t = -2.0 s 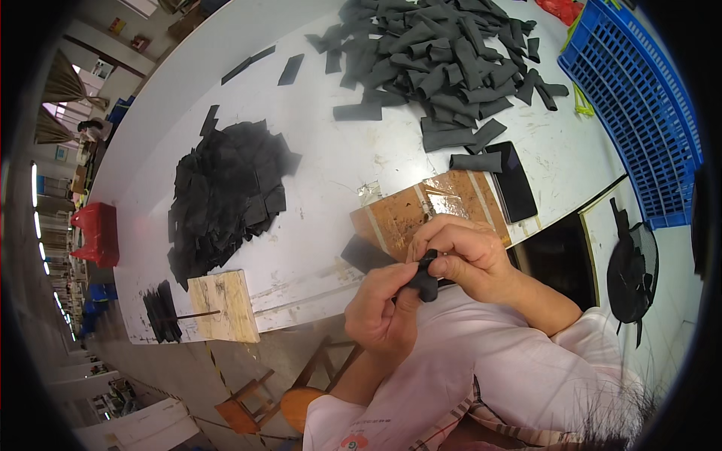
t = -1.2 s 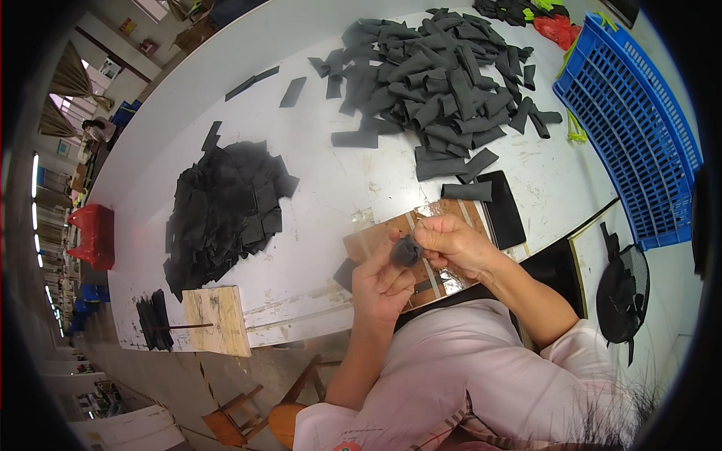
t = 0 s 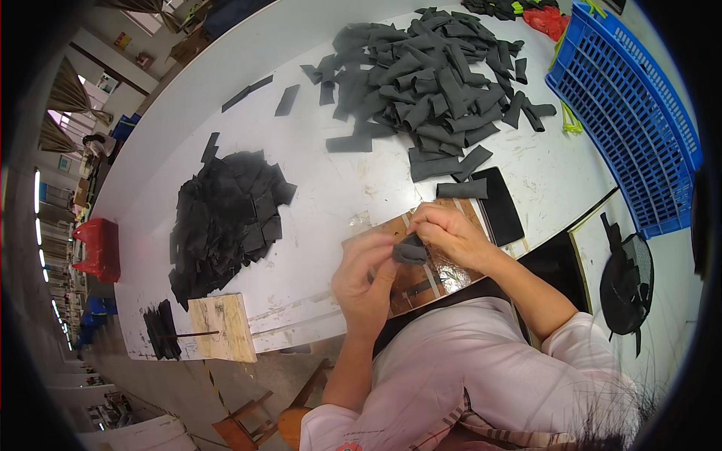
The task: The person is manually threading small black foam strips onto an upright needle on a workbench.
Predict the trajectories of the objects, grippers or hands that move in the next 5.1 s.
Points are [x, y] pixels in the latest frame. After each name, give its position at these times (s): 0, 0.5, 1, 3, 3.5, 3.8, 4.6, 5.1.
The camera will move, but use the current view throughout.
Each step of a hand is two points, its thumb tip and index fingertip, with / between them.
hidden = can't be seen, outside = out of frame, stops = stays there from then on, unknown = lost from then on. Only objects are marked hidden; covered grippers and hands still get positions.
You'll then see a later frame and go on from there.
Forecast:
dark grey fabric sleeve: [410, 250] [391, 255] [408, 253] hidden hidden hidden hidden hidden
dark grey fabric sleeve: [343, 279] [343, 279] [343, 279] [373, 288] [379, 295] [382, 297] [354, 278] [372, 285]
left hand: [390, 259]/[391, 248] [403, 255]/[397, 245] [418, 255]/[414, 245] [362, 291]/[350, 272] [358, 303]/[362, 292] [370, 302]/[367, 294] [363, 299]/[353, 289] [370, 302]/[360, 286]
right hand: [409, 244]/[415, 238] [420, 262]/[418, 252] [420, 257]/[411, 251] [391, 303]/[384, 275] [406, 289]/[395, 275] [388, 322]/[384, 280] [388, 290]/[386, 282] [385, 294]/[391, 300]

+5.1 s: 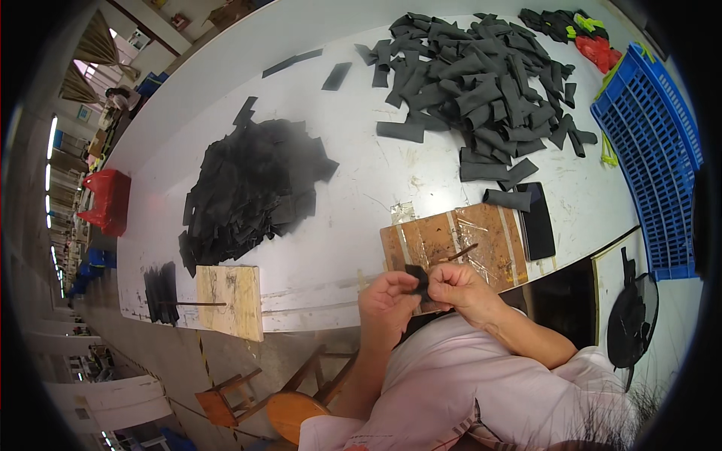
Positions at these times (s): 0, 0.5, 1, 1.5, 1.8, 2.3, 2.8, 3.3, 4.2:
dark grey fabric sleeve: [417, 280] [445, 308] [449, 287] [451, 256] [442, 255] [471, 250] [451, 252] [467, 213] hidden
pile of grey fabric sleeves: [483, 86] [483, 86] [483, 86] [483, 86] [483, 86] [483, 86] [483, 86] [483, 86] [472, 35]
left hand: [409, 297]/[403, 279] [444, 315]/[444, 289] [423, 272]/[451, 250] [445, 249]/[448, 224] [442, 258]/[449, 243] [474, 261]/[476, 249] [428, 246]/[436, 241] [379, 242]/[379, 237] [385, 252]/[384, 249]
right hand: [429, 291]/[433, 298] [455, 302]/[457, 300] [475, 256]/[479, 262] [459, 238]/[461, 253] [460, 273]/[469, 245] [469, 263]/[466, 261] [466, 263]/[469, 252] [475, 202]/[461, 183] [501, 67]/[498, 66]

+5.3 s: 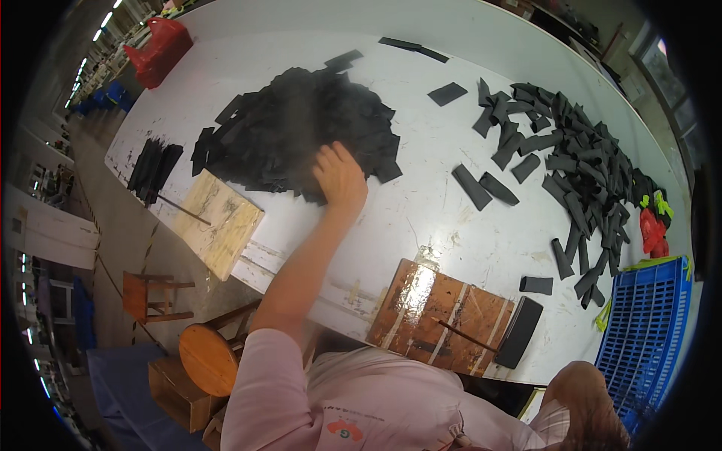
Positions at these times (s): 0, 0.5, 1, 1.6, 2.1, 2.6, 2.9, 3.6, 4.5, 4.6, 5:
bunch of flat black fabric pieces: [355, 163] [350, 161] [343, 160] [378, 180] [407, 259] [404, 258] [410, 259] stops
dark grey fabric sleeve: hidden hidden hidden hidden [421, 323] [421, 323] [417, 327] [409, 293] [391, 325] [392, 322] [398, 319]
left hand: [349, 167]/[336, 147] [332, 155]/[329, 151] [324, 167]/[321, 161] [351, 196]/[357, 184] [372, 288]/[388, 271] [376, 247]/[367, 236] [373, 247]/[367, 247] [390, 334]/[387, 310] [388, 328]/[388, 325] [387, 322]/[385, 319] [396, 326]/[393, 316]

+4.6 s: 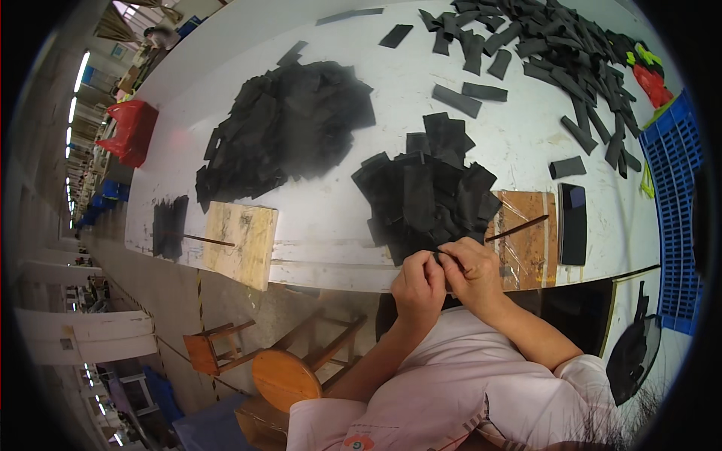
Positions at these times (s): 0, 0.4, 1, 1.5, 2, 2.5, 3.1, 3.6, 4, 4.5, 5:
dark grey fabric sleeve: [439, 259] [445, 253] [441, 252] [439, 262] [443, 276] [452, 276] [484, 226] [493, 230] [447, 228] [474, 222] [480, 237]
left hand: [431, 259]/[427, 255] [441, 258]/[434, 249] [434, 254]/[424, 239] [436, 267]/[431, 250] [436, 288]/[419, 252] [454, 281]/[449, 258] [514, 221]/[541, 198] [500, 228]/[509, 209] [466, 211]/[485, 197] [506, 227]/[506, 206] [537, 233]/[533, 224]
right hand: [445, 260]/[444, 250] [446, 252]/[449, 249] [450, 255]/[451, 246] [453, 259]/[454, 264] [461, 280]/[464, 287] [476, 278]/[482, 274] [543, 206]/[542, 228] [513, 216]/[517, 228] [505, 210]/[507, 223] [518, 218]/[526, 207] [511, 234]/[519, 233]

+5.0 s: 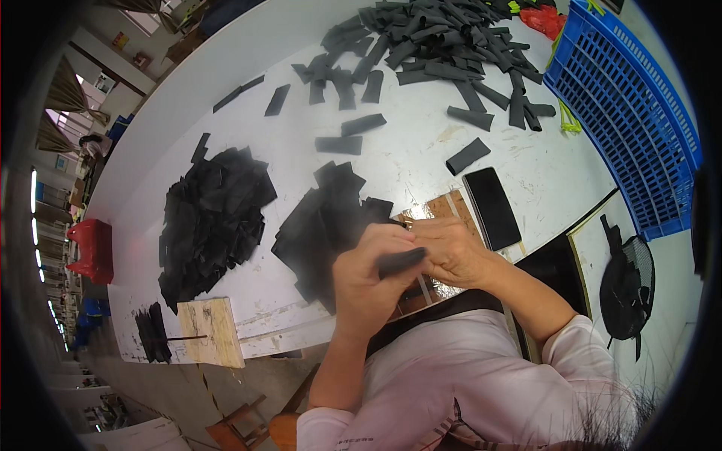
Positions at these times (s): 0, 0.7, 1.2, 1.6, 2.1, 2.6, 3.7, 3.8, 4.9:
dark grey fabric sleeve: [400, 262] [372, 264] [429, 194] [436, 85] stops
left hand: [416, 254]/[409, 248] [346, 262]/[357, 251] [319, 192]/[311, 188] [338, 181]/[327, 184] [335, 279]/[336, 262] [361, 254]/[358, 247] [363, 330]/[366, 318] [365, 332]/[368, 319] [374, 344]/[375, 334]
right hand: [407, 258]/[417, 253] [396, 268]/[416, 262] [408, 210]/[414, 207] [447, 194]/[435, 221] [427, 268]/[427, 286] [414, 287]/[421, 297] [391, 322]/[391, 312] [391, 321]/[391, 312] [388, 336]/[387, 328]

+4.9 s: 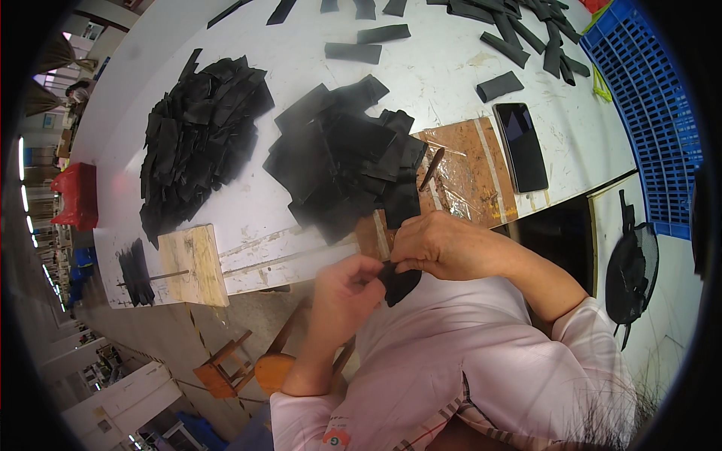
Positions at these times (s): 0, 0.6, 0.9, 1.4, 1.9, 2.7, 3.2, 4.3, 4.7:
dark grey fabric sleeve: [399, 282] [389, 260] [390, 249] [416, 242] [420, 213] [442, 243] [424, 208] [381, 161] [428, 172]
left hand: [383, 283]/[385, 271] [375, 250]/[368, 243] [383, 254]/[377, 237] [404, 269]/[402, 228] [407, 236]/[401, 219] [433, 256]/[424, 216] [411, 208]/[404, 181] [361, 165]/[377, 140] [413, 175]/[415, 157]
right hand: [403, 274]/[402, 265] [400, 249]/[395, 239] [403, 244]/[402, 239] [417, 227]/[421, 236] [423, 227]/[434, 225] [449, 226]/[459, 219] [453, 186]/[454, 180] [403, 150]/[420, 170] [434, 155]/[441, 158]

